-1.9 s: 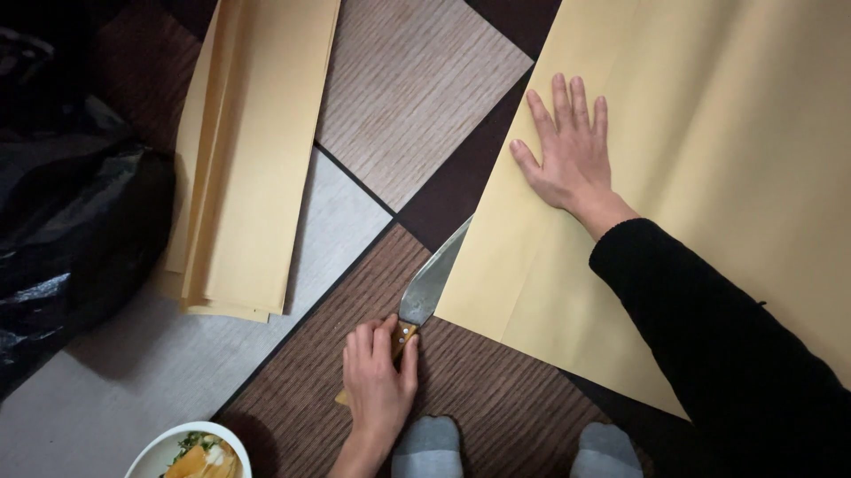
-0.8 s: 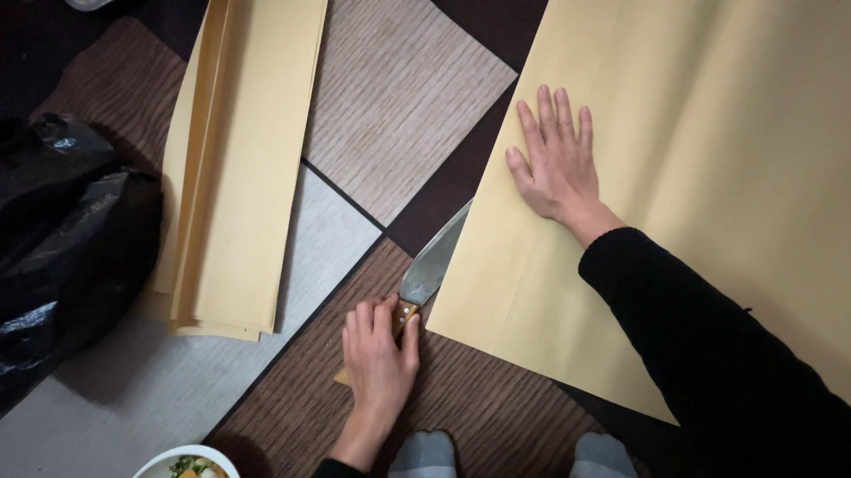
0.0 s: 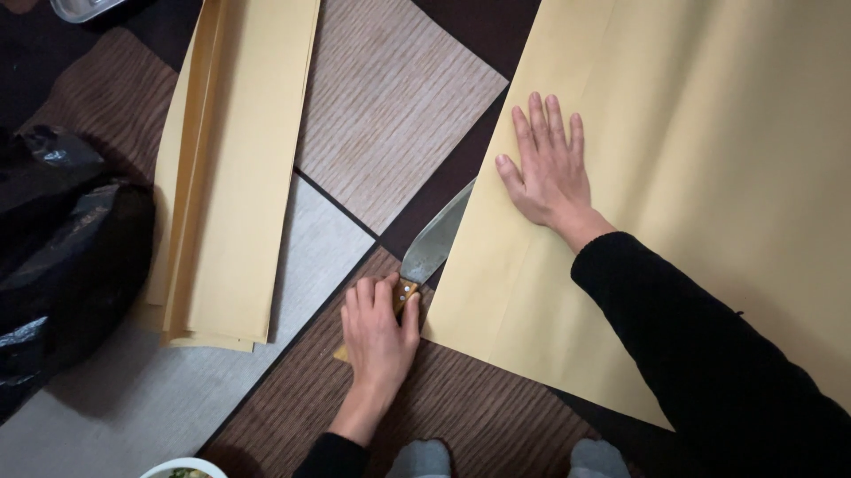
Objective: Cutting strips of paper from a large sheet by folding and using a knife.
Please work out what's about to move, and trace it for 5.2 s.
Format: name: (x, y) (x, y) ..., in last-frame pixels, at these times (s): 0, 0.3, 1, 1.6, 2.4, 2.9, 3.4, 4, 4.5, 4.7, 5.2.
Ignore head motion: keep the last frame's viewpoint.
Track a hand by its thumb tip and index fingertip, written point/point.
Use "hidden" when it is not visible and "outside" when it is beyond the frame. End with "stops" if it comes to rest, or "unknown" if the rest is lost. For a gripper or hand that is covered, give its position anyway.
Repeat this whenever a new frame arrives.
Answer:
wooden-handled knife: (418, 264) (420, 250) (423, 254) (420, 253) (428, 252) (435, 232) (442, 212) (451, 187) (456, 163) stops
left hand: (416, 297)/(398, 278) (418, 284)/(400, 264) (474, 307)/(475, 273) (413, 292)/(392, 264) (422, 291)/(402, 265) (426, 271)/(408, 244) (432, 252)/(416, 227) (439, 226)/(424, 201) (443, 202)/(429, 176) (446, 203)/(432, 176) (451, 200)/(436, 178)
right hand: (501, 158)/(517, 111) (498, 157)/(517, 110) (514, 102)/(529, 63) (515, 97)/(535, 48) (525, 93)/(546, 48) (528, 91)/(545, 47) (529, 90)/(546, 48) (530, 89)/(547, 48) (529, 91)/(552, 45) (529, 91)/(552, 45) (523, 96)/(548, 51)

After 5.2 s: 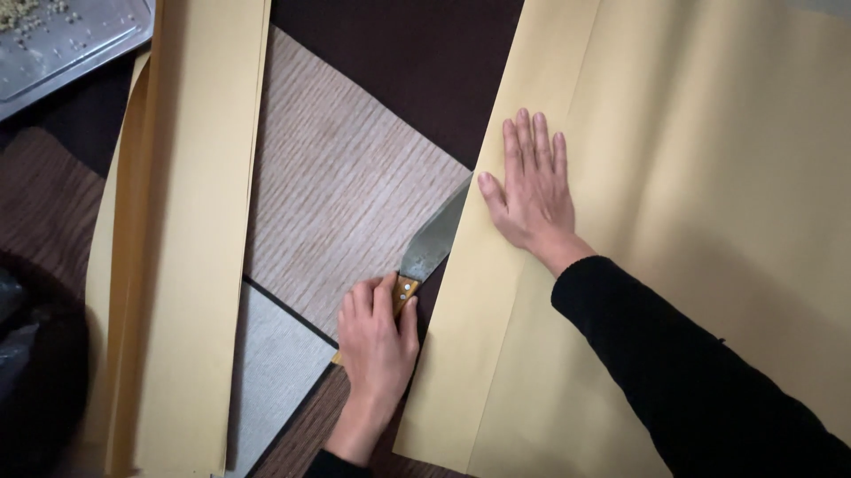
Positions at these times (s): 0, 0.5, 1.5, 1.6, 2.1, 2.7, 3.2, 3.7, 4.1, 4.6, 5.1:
wooden-handled knife: (422, 258) (426, 231) (441, 174) (441, 169) (445, 158) (454, 135) (463, 101) (473, 73) (481, 84) (483, 58) (489, 32)
left hand: (415, 299)/(396, 276) (420, 279)/(401, 255) (432, 228)/(414, 202) (433, 224)/(414, 199) (437, 215)/(420, 189) (445, 197)/(427, 171) (454, 165)/(436, 141) (459, 140)/(442, 115) (464, 152)/(447, 126) (467, 127)/(450, 103) (472, 103)/(454, 79)

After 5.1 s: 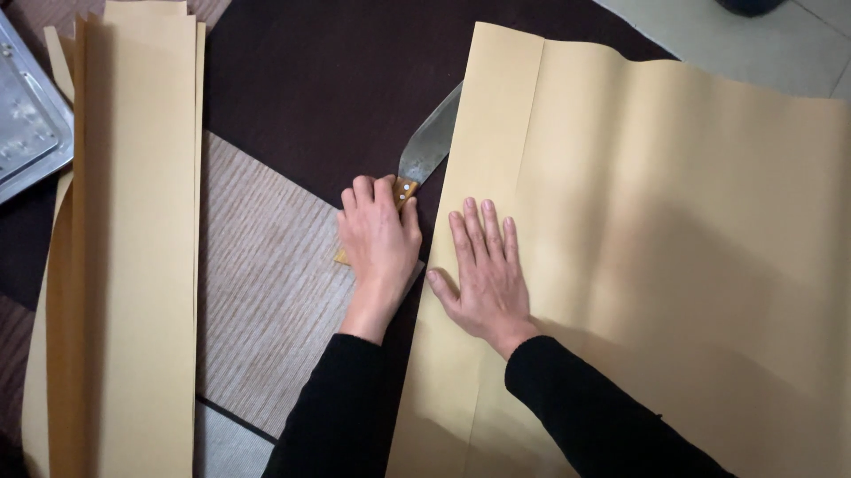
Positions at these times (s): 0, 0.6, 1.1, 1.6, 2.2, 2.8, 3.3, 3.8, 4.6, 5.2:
wooden-handled knife: (419, 161) (422, 130) (422, 109) (416, 116) (325, 379) outside stops
yellow paper strip: hidden hidden hidden (458, 296) (458, 296) (458, 296) (458, 296) (452, 298) (469, 327) (408, 435)
left hand: (415, 205)/(393, 185) (416, 175)/(395, 154) (416, 155)/(395, 135) (412, 163)/(388, 145) (335, 395)/(303, 387) outside outside outside outside outside
right hand: (430, 272)/(454, 213) (429, 273)/(452, 213) (427, 274)/(449, 216) (431, 276)/(452, 215) (430, 267)/(452, 266) (491, 414)/(490, 380) (480, 467)/(483, 424) (459, 472)/(468, 404) outside/(468, 412) (437, 381)/(434, 334)

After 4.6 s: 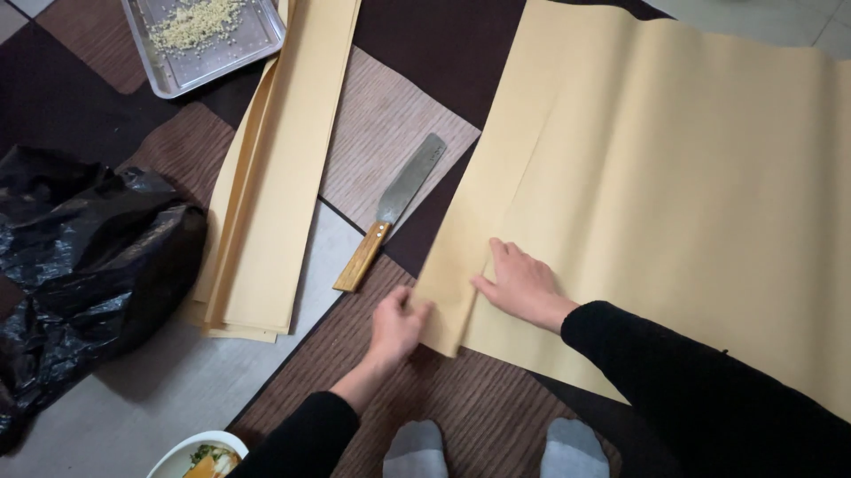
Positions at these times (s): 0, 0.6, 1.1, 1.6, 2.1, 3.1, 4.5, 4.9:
large yellow paper sheet: (685, 215) (685, 215) (685, 215) (685, 215) (685, 215) (642, 214) (658, 243) (654, 244)
yellow paper strip: (505, 173) (455, 196) (308, 222) (289, 162) (281, 208) stops
left hand: (431, 305)/(423, 300) (342, 346)/(347, 331) (238, 393)/(237, 378) (247, 315)/(238, 310) (335, 267)/(321, 242) (426, 292)/(422, 248) (457, 312)/(470, 271) (455, 323)/(469, 280)
right hand: (479, 276)/(497, 243) (478, 197)/(482, 179) (347, 177)/(352, 149) (331, 214)/(354, 195) (455, 249)/(456, 225) (506, 296)/(508, 257) (510, 275)/(519, 277) (516, 271)/(523, 273)

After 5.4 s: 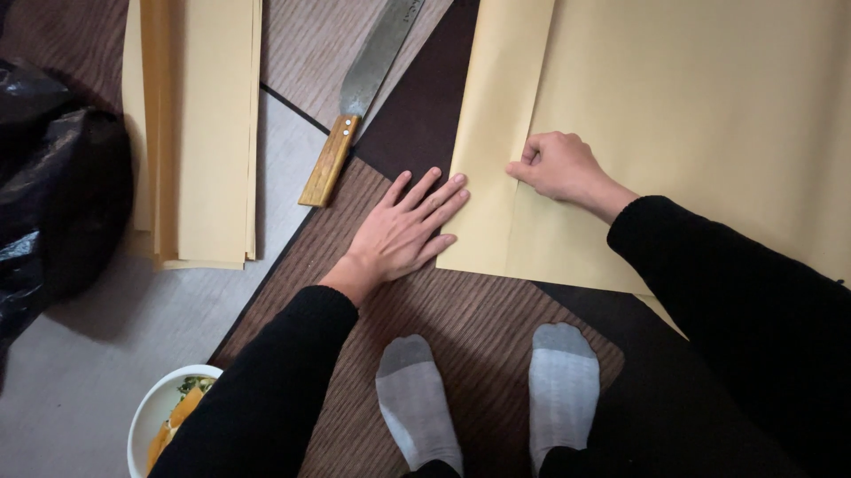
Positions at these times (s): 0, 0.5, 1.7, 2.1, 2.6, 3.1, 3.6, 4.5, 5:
large yellow paper sheet: (665, 133) (659, 134) (652, 137) (650, 135) (653, 131) (625, 140) (626, 142) stops
left hand: (453, 239)/(467, 190) (453, 239)/(468, 191) (453, 238)/(467, 191) (452, 240)/(467, 192) (445, 260)/(456, 211) (439, 269)/(449, 221) (438, 272)/(449, 222) (435, 242)/(452, 202) (443, 290)/(457, 250)
right hand: (515, 173)/(528, 173) (517, 174)/(529, 174) (518, 174)/(529, 174) (517, 175)/(529, 174) (513, 181)/(528, 182) (466, 225)/(453, 203) (458, 201)/(442, 176) (468, 184)/(447, 160) (470, 184)/(449, 160)

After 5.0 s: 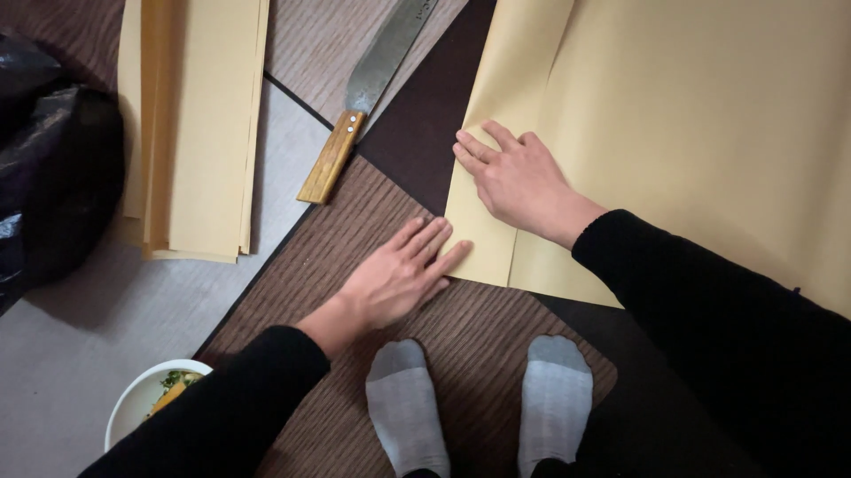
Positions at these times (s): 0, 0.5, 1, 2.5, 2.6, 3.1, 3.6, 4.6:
large yellow paper sheet: (665, 139) (667, 137) (674, 128) (665, 136) (668, 135) (667, 127) (661, 114) (681, 98)
left hand: (449, 281)/(465, 241) (436, 323)/(452, 284) (459, 248)/(466, 200) (445, 282)/(456, 234) (445, 282)/(455, 234) (445, 282)/(456, 233) (446, 282)/(454, 232) (479, 140)/(484, 84)
right hand: (480, 174)/(460, 149) (482, 179)/(460, 146) (477, 183)/(458, 145) (469, 184)/(451, 151) (464, 211)/(446, 178) (478, 160)/(462, 126) (484, 96)/(474, 58) (487, 89)/(474, 57)

